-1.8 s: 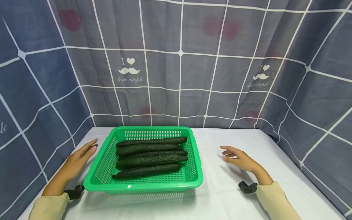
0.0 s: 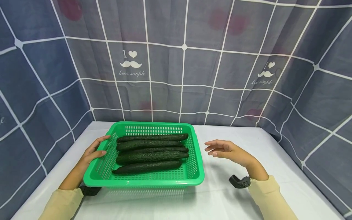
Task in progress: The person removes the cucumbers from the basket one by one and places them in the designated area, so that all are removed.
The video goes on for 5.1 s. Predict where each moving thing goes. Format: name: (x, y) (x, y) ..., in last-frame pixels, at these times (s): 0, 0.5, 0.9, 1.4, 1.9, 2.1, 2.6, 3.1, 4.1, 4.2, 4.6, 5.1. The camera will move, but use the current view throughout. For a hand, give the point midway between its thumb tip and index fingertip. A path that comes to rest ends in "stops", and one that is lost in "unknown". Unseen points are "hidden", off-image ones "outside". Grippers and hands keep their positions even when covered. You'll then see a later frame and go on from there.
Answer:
right hand: (208, 151) (203, 146) (198, 142) (188, 139) (177, 136) (173, 136) (164, 140) (155, 142) (155, 155) (154, 157) (151, 158) (151, 158)

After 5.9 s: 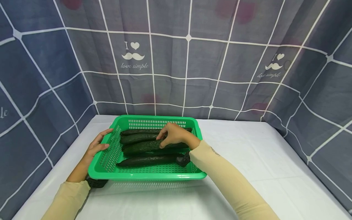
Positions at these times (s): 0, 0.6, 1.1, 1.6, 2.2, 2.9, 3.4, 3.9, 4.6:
bumpy green cucumber: (156, 146) (155, 140) (160, 137) (167, 136) (183, 137) (197, 141) (201, 141) (202, 139) (211, 137)
right hand: (156, 145) (158, 139) (166, 138) (179, 137) (194, 139) (209, 144) (214, 145) (212, 145) (221, 142)

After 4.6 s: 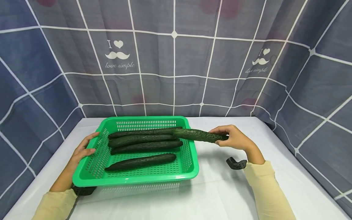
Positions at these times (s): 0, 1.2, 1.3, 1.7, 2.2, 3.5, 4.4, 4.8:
bumpy green cucumber: (201, 136) (219, 133) (218, 134) (218, 136) (215, 135) stops
right hand: (212, 139) (228, 135) (227, 135) (220, 137) (214, 135) (211, 129) (201, 132) (198, 134)

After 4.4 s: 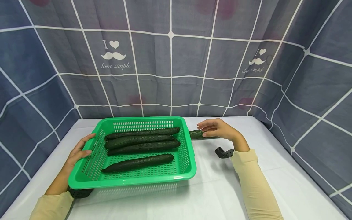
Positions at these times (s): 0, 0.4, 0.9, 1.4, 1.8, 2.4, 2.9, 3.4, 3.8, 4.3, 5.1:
right hand: (199, 132) (195, 134) (189, 137) (181, 145) (171, 148) (159, 146) (150, 150) (142, 160) (138, 158) (136, 163) (139, 162)

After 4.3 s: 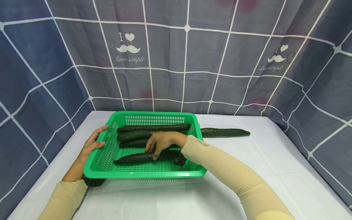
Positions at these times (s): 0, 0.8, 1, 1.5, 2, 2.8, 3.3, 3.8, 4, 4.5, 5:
smooth dark green cucumber: (149, 158) (150, 156) (148, 154) (144, 145) (147, 138) (164, 138) (181, 140) (194, 143) (197, 142) (206, 140) (217, 135)
right hand: (146, 157) (149, 157) (148, 155) (145, 145) (150, 138) (172, 139) (190, 142) (205, 147) (209, 146) (215, 143) (224, 138)

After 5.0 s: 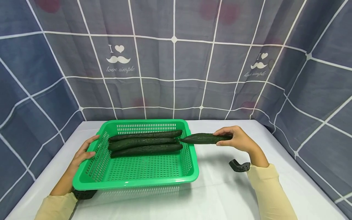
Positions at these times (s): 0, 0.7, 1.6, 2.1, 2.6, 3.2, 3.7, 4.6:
smooth dark green cucumber: (207, 139) (214, 138) (213, 143) stops
right hand: (214, 141) (223, 140) (216, 144) (215, 144) (215, 143) (212, 141) (207, 144) (195, 144)

